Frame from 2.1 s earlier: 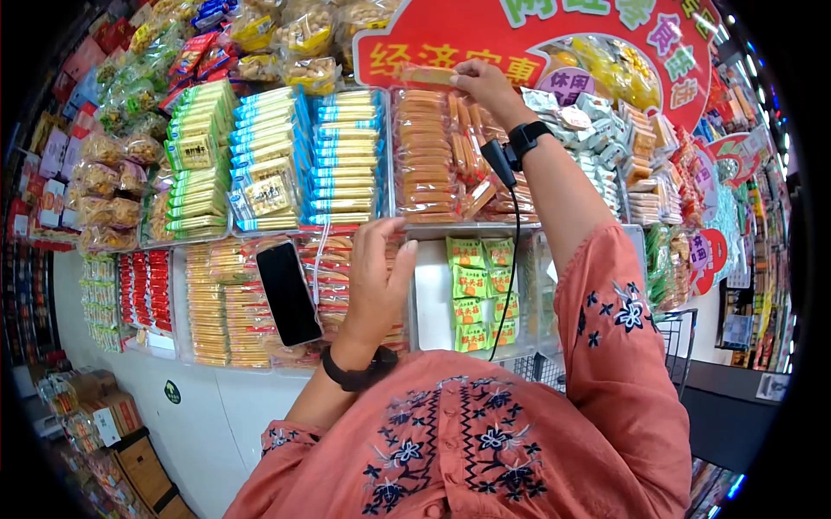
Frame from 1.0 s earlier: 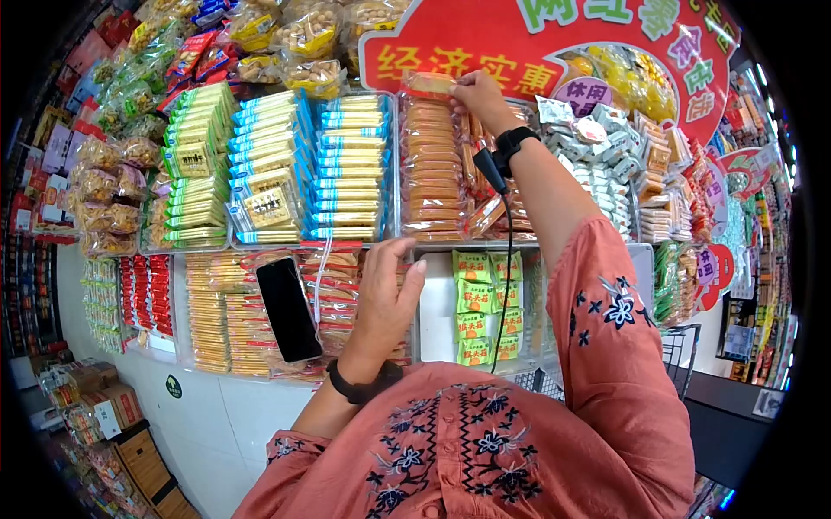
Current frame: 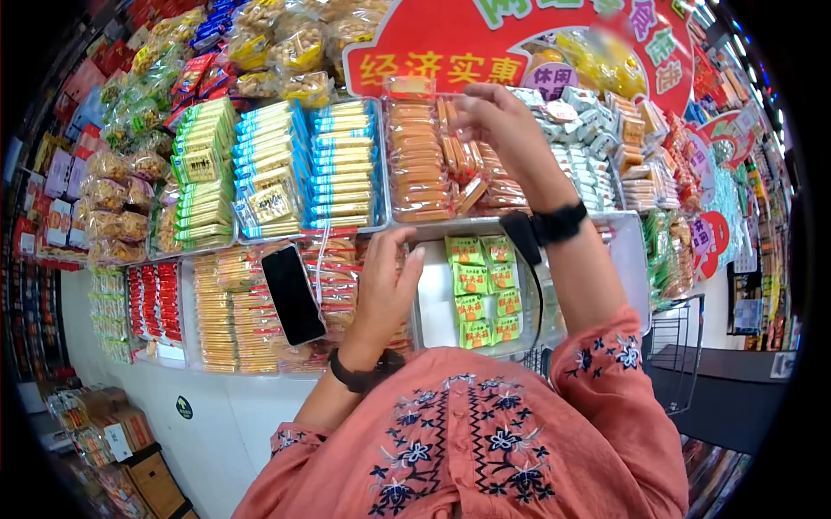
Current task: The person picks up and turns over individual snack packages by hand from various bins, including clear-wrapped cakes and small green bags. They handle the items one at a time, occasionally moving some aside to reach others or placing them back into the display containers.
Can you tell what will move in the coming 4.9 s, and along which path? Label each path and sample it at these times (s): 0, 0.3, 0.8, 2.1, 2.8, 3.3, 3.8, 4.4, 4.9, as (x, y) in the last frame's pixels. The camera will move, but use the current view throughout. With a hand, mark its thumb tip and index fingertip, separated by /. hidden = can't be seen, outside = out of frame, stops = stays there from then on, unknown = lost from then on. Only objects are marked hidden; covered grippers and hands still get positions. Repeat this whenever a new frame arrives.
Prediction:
clear-wrapped cake with red stripe: hidden hidden hidden hidden hidden (579, 319) (614, 308) (542, 299) (461, 246)
left hand: (418, 253)/(411, 234) (433, 276)/(429, 258) (484, 303)/(482, 287) (491, 320)/(487, 307) (490, 326)/(484, 313) (487, 330)/(480, 318) (484, 328)/(479, 316) (492, 314)/(494, 303) (441, 283)/(443, 269)
right hand: (470, 99)/(465, 93) (593, 214)/(581, 194) (609, 305)/(605, 302) (594, 328)/(593, 321) (591, 323)/(589, 313) (589, 326)/(583, 318) (619, 309)/(617, 313) (555, 317)/(543, 306) (478, 269)/(465, 256)

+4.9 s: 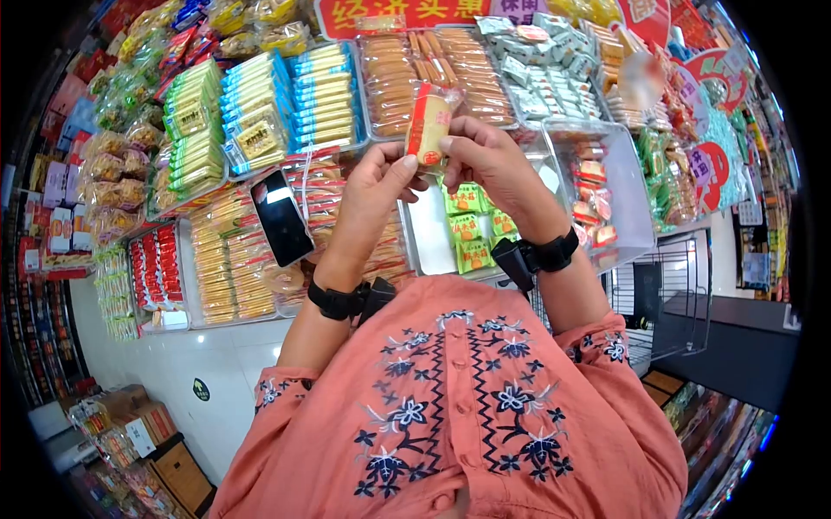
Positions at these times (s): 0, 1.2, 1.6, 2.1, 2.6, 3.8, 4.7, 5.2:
clear-wrapped cake with red stripe: (430, 126) (392, 43) (394, 10) (381, 25) stops
left hand: (413, 158)/(416, 152) (380, 127)/(384, 125) (376, 119)/(379, 118) (379, 122)/(380, 122) (385, 126)/(387, 126) (397, 142)/(399, 141) (460, 185)/(461, 183) (465, 190)/(466, 188)
right hand: (447, 138)/(435, 135) (418, 44)/(411, 41) (411, 7)/(407, 5) (397, 23)/(395, 21) (395, 26)/(397, 17) outside (582, 209)/(577, 204) (557, 242)/(545, 216)

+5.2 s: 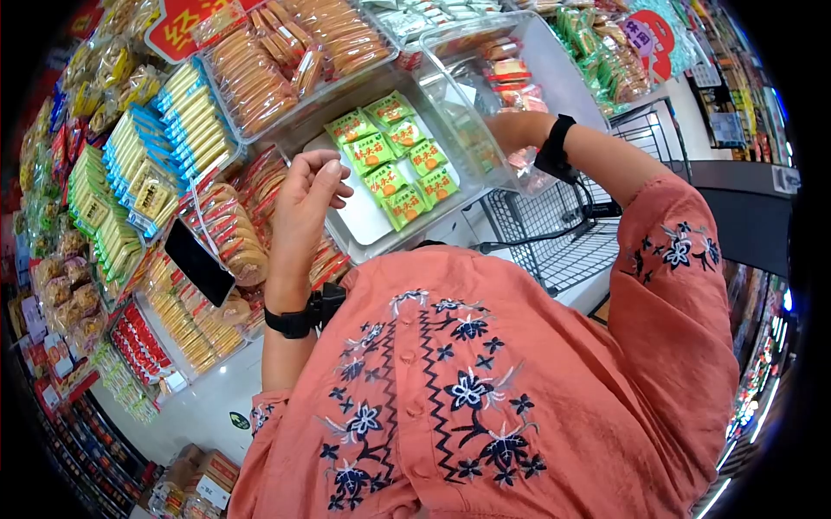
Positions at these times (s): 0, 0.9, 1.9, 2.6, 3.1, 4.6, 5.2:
clear-wrapped cake with red stripe: hidden (518, 102) (264, 149) (225, 39) (219, 16) (214, 26) (217, 26)
left hand: (333, 164)/(340, 158) (340, 166)/(348, 158) (248, 198)/(259, 183) (241, 159)/(250, 150) (236, 155)/(244, 147) (243, 154)/(251, 149) (279, 172)/(287, 175)
right hand: (492, 162)/(470, 137) (538, 85)/(531, 88) (261, 140)/(268, 123) (235, 37)/(238, 34) (226, 5)/outside (227, 16)/(229, 2) outside

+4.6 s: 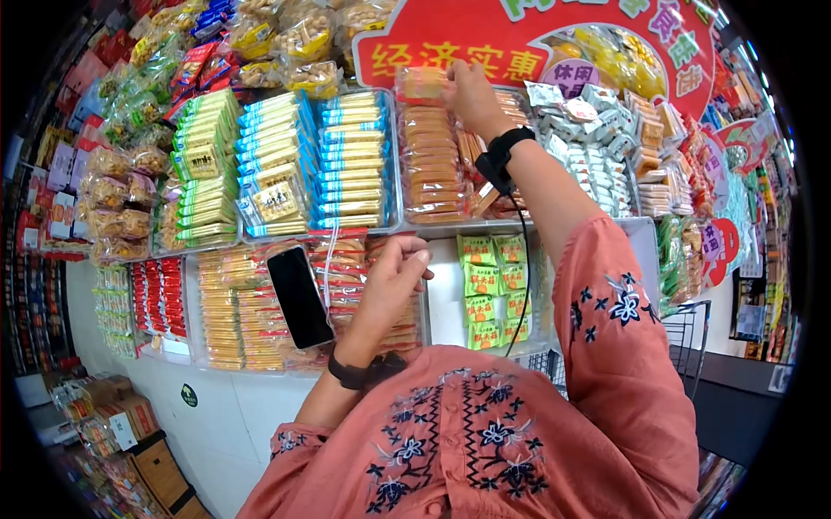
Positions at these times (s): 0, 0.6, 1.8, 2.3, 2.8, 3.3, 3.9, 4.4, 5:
clear-wrapped cake with red stripe: hidden hidden hidden (633, 301) (536, 289) (476, 287) (458, 257) (466, 254) (427, 249)
left hand: (424, 255)/(425, 249) (457, 299)/(457, 301) (506, 324)/(499, 327) (503, 323)/(501, 324) (480, 295)/(503, 302) (433, 291)/(433, 257) (430, 269)/(419, 237) (426, 262)/(428, 245) (419, 255)/(421, 232)
right hand: (445, 87)/(453, 74) (615, 216)/(600, 194) (590, 326)/(588, 321) (639, 314)/(634, 313) (552, 306)/(538, 289) (511, 284)/(490, 262) (499, 255)/(487, 249) (501, 246)/(492, 250) (468, 261)/(458, 259)

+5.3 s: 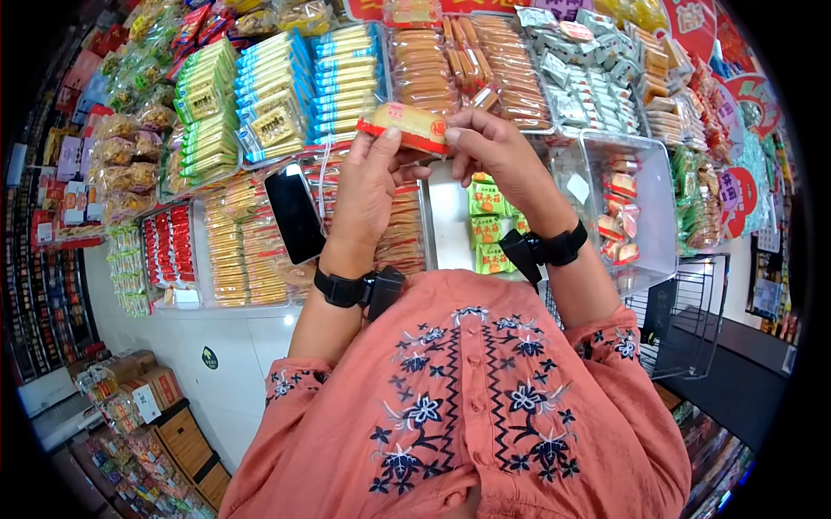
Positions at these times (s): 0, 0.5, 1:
clear-wrapped cake with red stripe: (408, 128) (420, 98) (422, 12)
left hand: (391, 129)/(403, 119) (380, 130)/(405, 130) (389, 138)/(407, 136)
right hand: (452, 130)/(447, 134) (459, 98)/(456, 101) (455, 9)/(455, 6)

